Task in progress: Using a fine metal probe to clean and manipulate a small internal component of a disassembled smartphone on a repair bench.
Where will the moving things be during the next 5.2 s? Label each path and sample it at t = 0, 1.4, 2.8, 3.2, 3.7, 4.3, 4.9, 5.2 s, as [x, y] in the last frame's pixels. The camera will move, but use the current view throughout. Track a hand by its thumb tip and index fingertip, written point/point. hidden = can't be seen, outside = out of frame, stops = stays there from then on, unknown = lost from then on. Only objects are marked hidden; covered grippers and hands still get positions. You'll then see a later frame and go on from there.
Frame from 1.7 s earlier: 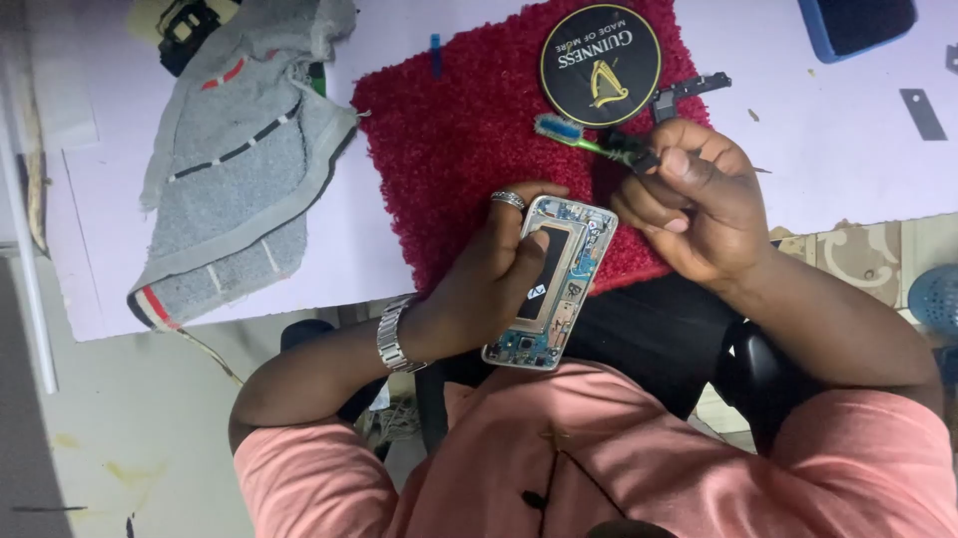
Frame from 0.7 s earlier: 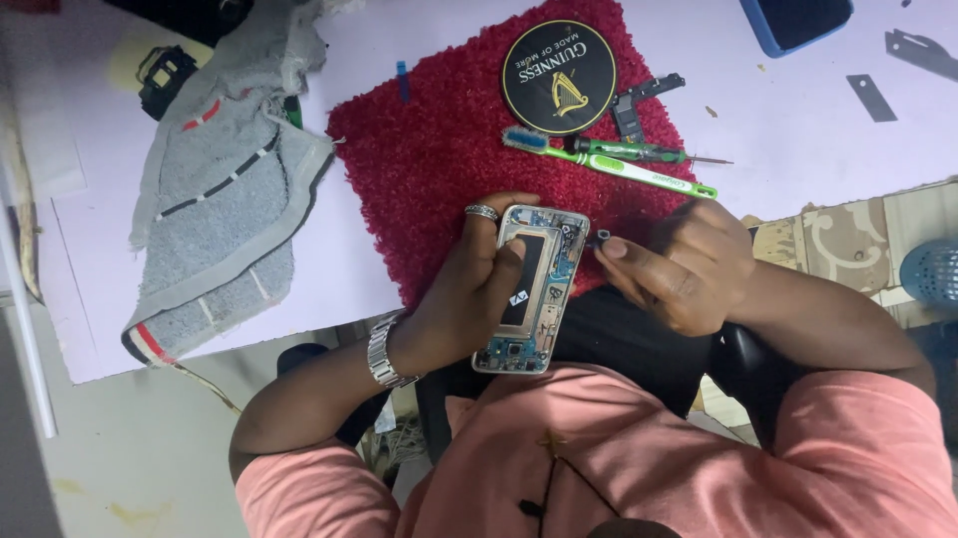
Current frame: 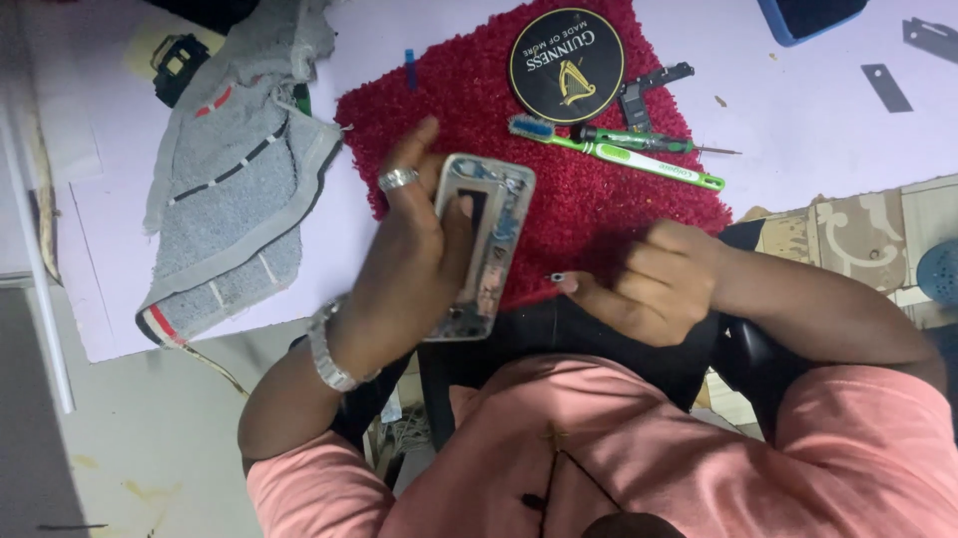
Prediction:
disassembled smartphone: [479, 248] [436, 229] stops
small black phone component: [558, 278] [567, 273] [540, 295] [536, 301] [530, 308] [523, 317] [518, 244] [516, 208]
green and white toothbrush: [618, 155] [578, 159] [698, 280] [572, 329] [590, 303] [677, 140] [618, 192] [597, 234]
left hand: [465, 207]/[438, 128] [555, 273]/[526, 188] [522, 290]/[502, 222] [521, 301]/[497, 250] [512, 287]/[482, 241] [501, 284]/[468, 252] [525, 284]/[500, 237] [511, 219]/[464, 167]
right hand: [575, 271]/[568, 283] [576, 197]/[577, 176] [729, 297]/[700, 228] [598, 317]/[594, 290] [615, 287]/[613, 260] [693, 151]/[703, 155] [698, 208]/[648, 189] [640, 225]/[597, 221]

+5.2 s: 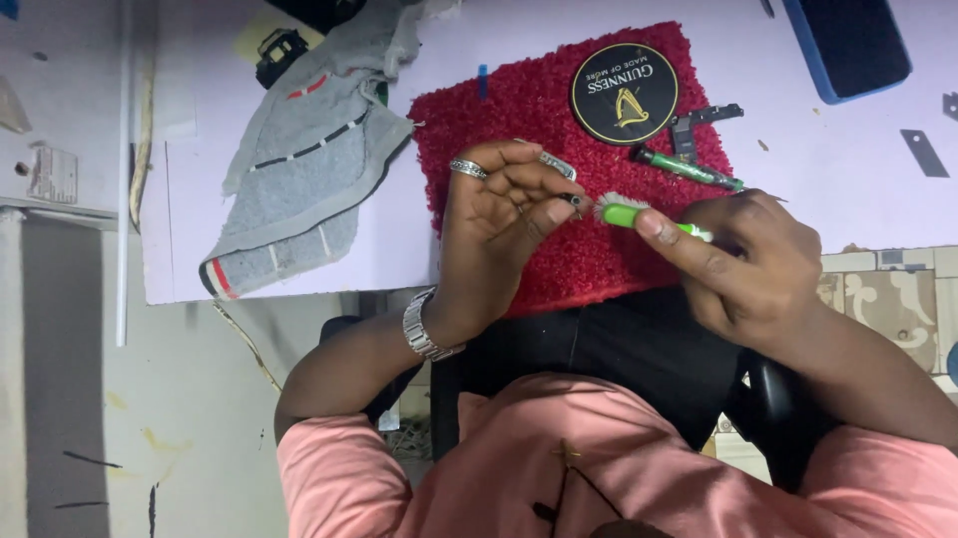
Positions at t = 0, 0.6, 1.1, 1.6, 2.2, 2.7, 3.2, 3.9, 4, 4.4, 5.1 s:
disassembled smartphone: [554, 166] [554, 166] [554, 166] [554, 166] [554, 166] [554, 166] [554, 166] [554, 166] [554, 166] [523, 191] [483, 177]
small black phone component: [575, 200] [552, 200] [531, 199] [572, 210] [594, 261] [595, 232] [590, 226] [619, 190] [614, 202] [614, 199] [614, 194]
green and white toothbrush: [653, 223] [644, 221] [642, 164] [766, 93] [817, 83] [795, 121] stops
fine metal probe: hidden hidden hidden hidden hidden hidden hidden [738, 174] [739, 165] [757, 129] [705, 168]
left hand: [569, 209]/[534, 158] [579, 212]/[549, 166] [526, 196]/[477, 146] [567, 218]/[551, 153] [588, 270]/[583, 194] [587, 245]/[574, 178] [579, 226]/[578, 165] [615, 193]/[633, 164] [606, 201]/[623, 173] [554, 273]/[569, 270] [608, 192]/[609, 148]
right hand: [684, 233]/[646, 222] [666, 236]/[626, 223] [692, 200]/[654, 164] [770, 100]/[766, 80] [797, 87]/[803, 74] unknown

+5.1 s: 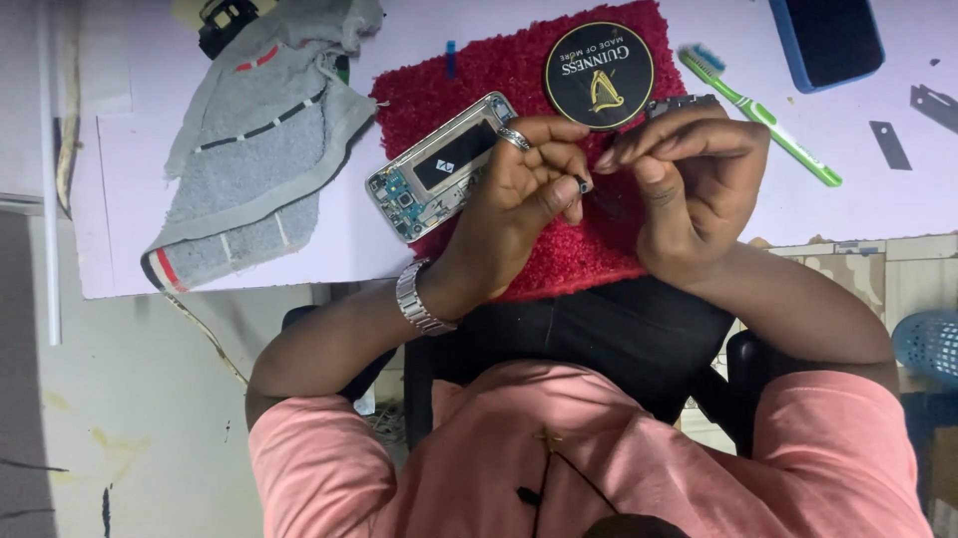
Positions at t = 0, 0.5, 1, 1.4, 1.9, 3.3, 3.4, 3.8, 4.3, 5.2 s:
small black phone component: [582, 185] [581, 193] [588, 199] [586, 201] [591, 208] [588, 199] [589, 201] [588, 195] [579, 189] [566, 187]
fine metal probe: [674, 161] [656, 198] [640, 200] [628, 202] hidden hidden hidden [616, 185] [621, 189] hidden
left hand: [576, 183]/[578, 136] [576, 189]/[577, 140] [579, 199]/[576, 147] [580, 199]/[581, 152] [582, 206]/[583, 162] [578, 204]/[575, 159] [579, 204]/[575, 160] [572, 195]/[572, 149] [565, 186]/[562, 139] [558, 198]/[531, 153]
right hand: [652, 158]/[674, 153] [650, 187]/[651, 186] [646, 194]/[633, 218] [659, 186]/[662, 196] [642, 224]/[632, 242] [644, 194]/[636, 218] [642, 195]/[639, 213] [645, 161]/[646, 161] [664, 170]/[667, 169] [569, 198]/[584, 182]

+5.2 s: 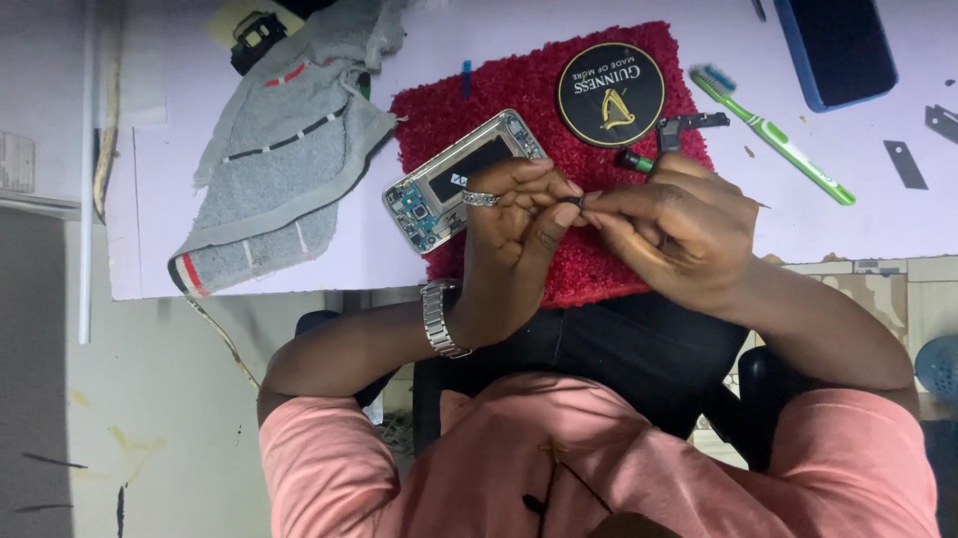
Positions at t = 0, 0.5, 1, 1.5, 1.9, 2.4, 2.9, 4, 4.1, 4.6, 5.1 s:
small black phone component: [578, 203] [581, 203] [569, 202] [570, 211] [582, 209] [593, 215] [601, 223] [601, 229] [600, 230] [594, 225] [576, 220]
left hand: [570, 214]/[544, 170] [570, 208]/[548, 164] [559, 207]/[541, 164] [560, 216]/[543, 173] [575, 213]/[570, 162] [584, 221]/[577, 169] [590, 230]/[587, 179] [587, 232]/[585, 191] [588, 232]/[585, 191] [583, 230]/[575, 186] [568, 221]/[559, 171]
right hand: [581, 214]/[595, 199] [601, 205]/[598, 199] [713, 190]/[694, 157] [784, 234]/[821, 213] [740, 222]/[713, 190] [661, 213]/[648, 206] [658, 211]/[639, 209] [670, 220]/[643, 223] [659, 219]/[638, 227] [672, 237]/[655, 231] [651, 277]/[641, 271]

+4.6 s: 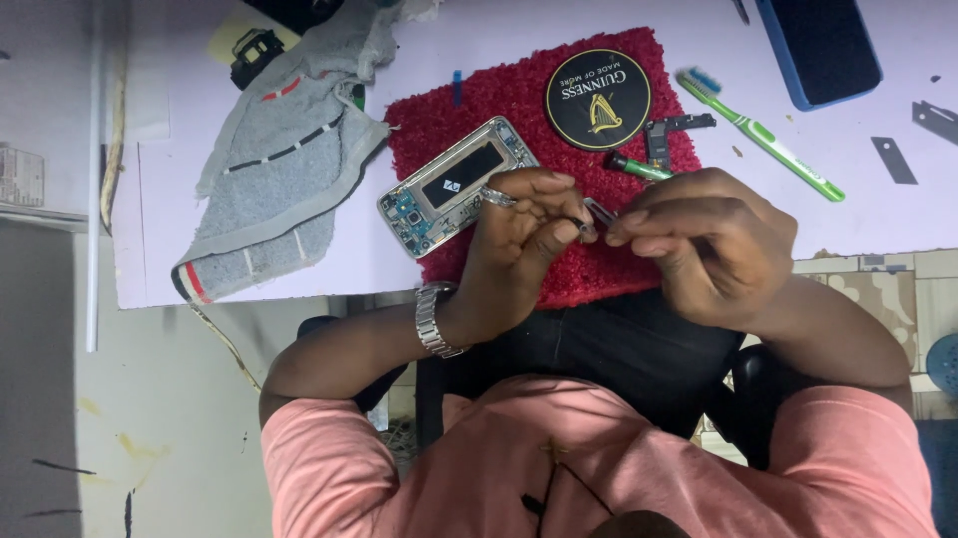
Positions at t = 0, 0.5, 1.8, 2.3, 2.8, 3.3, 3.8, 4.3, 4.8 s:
small black phone component: [582, 226] [564, 221] [557, 213] [564, 227] [572, 231] [573, 235] [574, 233] [568, 234] [562, 235]
fine metal probe: hidden hidden [624, 297] [580, 237] [666, 233] [663, 250] [647, 256] [702, 235] [714, 331]
left hand: [571, 230]/[563, 188] [556, 222]/[547, 174] [549, 216]/[533, 177] [556, 228]/[537, 185] [562, 229]/[549, 191] [561, 234]/[545, 201] [561, 234]/[543, 203] [575, 389]/[610, 384] [553, 230]/[561, 180]
right hand: [655, 235]/[640, 230] [640, 275]/[627, 269] [612, 275]/[602, 265] [603, 258]/[591, 248] [637, 239]/[616, 234] [639, 249]/[622, 242] [622, 249]/[609, 241] [676, 280]/[694, 249] [689, 320]/[694, 315]

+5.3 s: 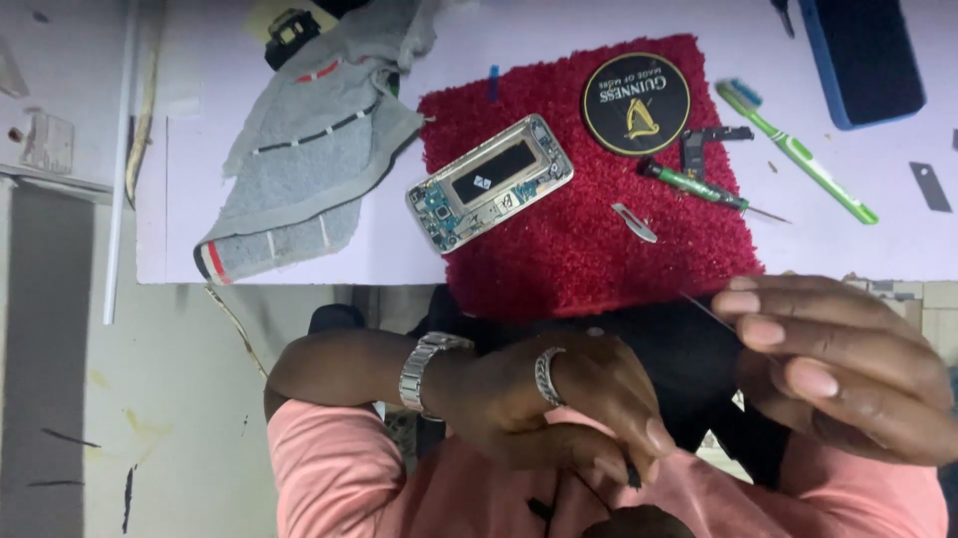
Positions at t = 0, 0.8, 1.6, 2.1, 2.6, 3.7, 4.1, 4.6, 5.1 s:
small black phone component: [633, 477] [621, 296] [598, 186] [602, 207] [606, 215] [605, 215] [600, 207] [623, 280] [620, 251]
fine metal probe: [730, 329] [713, 334] [664, 225] [640, 232] [648, 232] [651, 237] [669, 310] [694, 411] [662, 272]
left hand: [621, 464]/[660, 444] [616, 305]/[624, 266] [590, 190]/[589, 141] [594, 205]/[586, 155] [596, 211]/[587, 167] [594, 210]/[585, 171] [586, 206]/[582, 168] [609, 275]/[609, 239] [603, 245]/[602, 209]
right hand: [745, 375]/[792, 359] [720, 394]/[776, 384] [685, 230]/[712, 237] [658, 243]/[674, 261] [644, 235]/[663, 257] [665, 243]/[685, 259] [708, 192]/[733, 188] [831, 458]/[765, 436] [682, 289]/[703, 299]

